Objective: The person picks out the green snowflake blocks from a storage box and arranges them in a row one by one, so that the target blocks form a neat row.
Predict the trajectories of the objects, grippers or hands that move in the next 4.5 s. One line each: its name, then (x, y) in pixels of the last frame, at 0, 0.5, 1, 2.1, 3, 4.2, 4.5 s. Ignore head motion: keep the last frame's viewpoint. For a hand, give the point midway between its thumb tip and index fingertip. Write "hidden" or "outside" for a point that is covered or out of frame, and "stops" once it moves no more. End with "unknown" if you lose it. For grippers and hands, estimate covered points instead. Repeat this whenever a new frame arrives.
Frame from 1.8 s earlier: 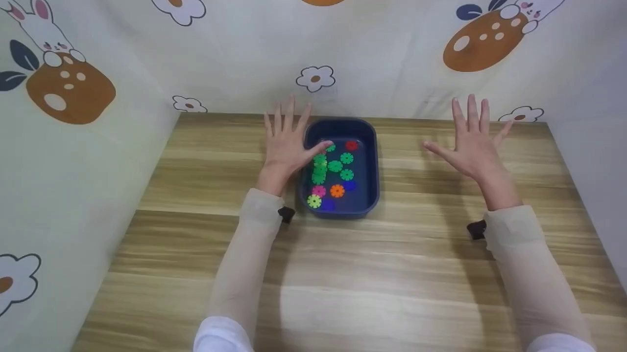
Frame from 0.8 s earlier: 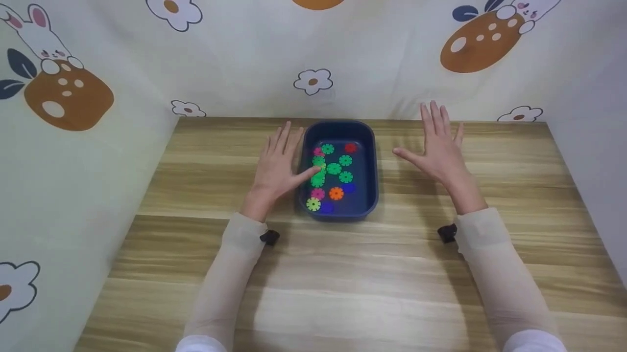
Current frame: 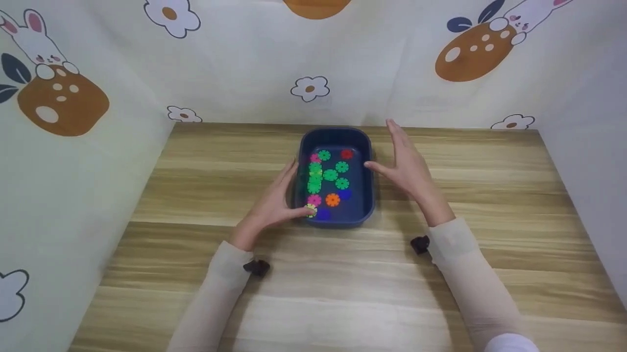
green snowflake block: (315, 181) (315, 181) (315, 181) (313, 190) (314, 187) (326, 171) (330, 165)
right hand: (373, 144) (346, 150) (328, 161) (311, 192) (313, 183) (325, 166) (330, 161)

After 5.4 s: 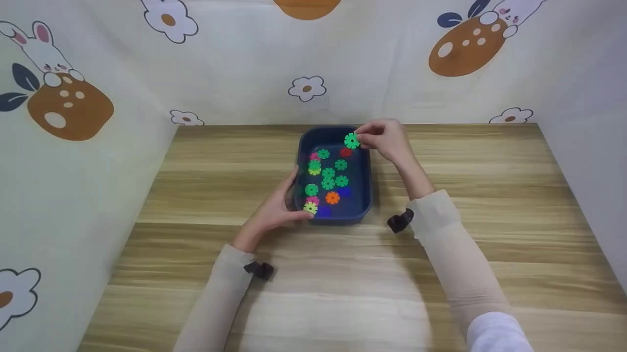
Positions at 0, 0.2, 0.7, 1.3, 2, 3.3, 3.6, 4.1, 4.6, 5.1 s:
green snowflake block: (352, 141) (359, 138) (375, 135) (388, 139) (390, 150) (387, 154) stops
right hand: (353, 138) (360, 135) (379, 133) (391, 139) (394, 150) (393, 148) (392, 146) (388, 142) (378, 137) (360, 138)

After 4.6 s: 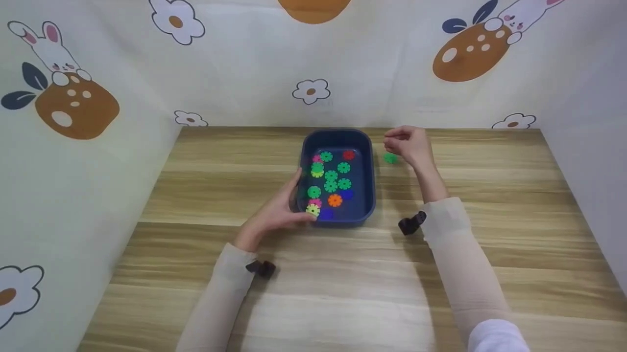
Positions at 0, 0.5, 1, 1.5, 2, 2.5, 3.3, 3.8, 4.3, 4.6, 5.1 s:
green snowflake block: (313, 192) (313, 192) (313, 192) (313, 192) (313, 192) (313, 192) (313, 193) (313, 190) (314, 181) (316, 175) (329, 158)
right hand: (381, 141) (363, 141) (345, 145) (329, 153) (317, 165) (313, 177) (309, 195) (310, 189) (312, 181) (317, 173) (331, 156)

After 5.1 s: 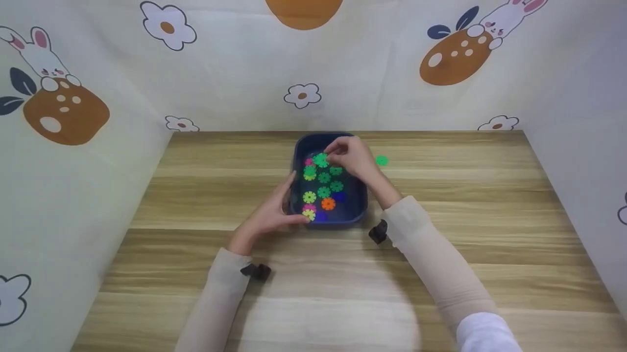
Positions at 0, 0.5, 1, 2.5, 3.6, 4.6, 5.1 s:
green snowflake block: (321, 160) (344, 145) (365, 142) (397, 159) stops
right hand: (323, 159) (345, 144) (367, 141) (399, 160) (403, 152) (389, 145) (373, 143)

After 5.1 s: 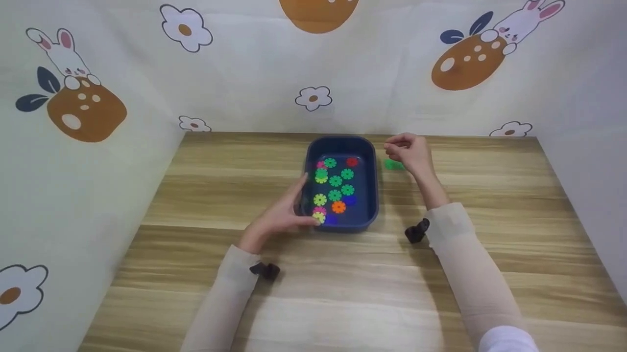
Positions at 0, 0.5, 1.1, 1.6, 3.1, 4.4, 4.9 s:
green snowflake block: (321, 174) (321, 174) (321, 174) (321, 174) (320, 191) (319, 189) (320, 181)
right hand: (383, 146) (363, 148) (344, 152) (332, 157) (317, 191) (316, 186) (317, 179)

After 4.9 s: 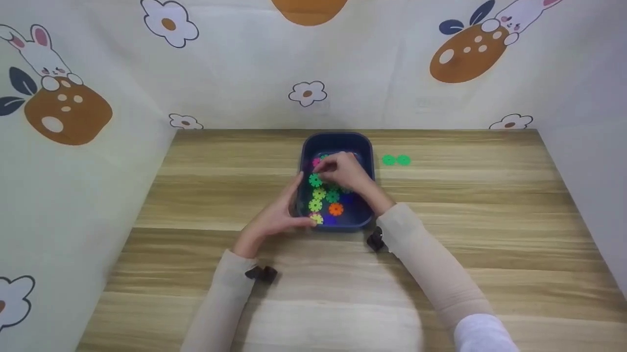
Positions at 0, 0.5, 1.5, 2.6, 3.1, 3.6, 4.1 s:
green snowflake block: (315, 180) (317, 176) (326, 163) (348, 146) (365, 140) (382, 138) (401, 138)
right hand: (312, 177) (315, 172) (325, 161) (348, 144) (367, 138) (383, 137) (403, 137)

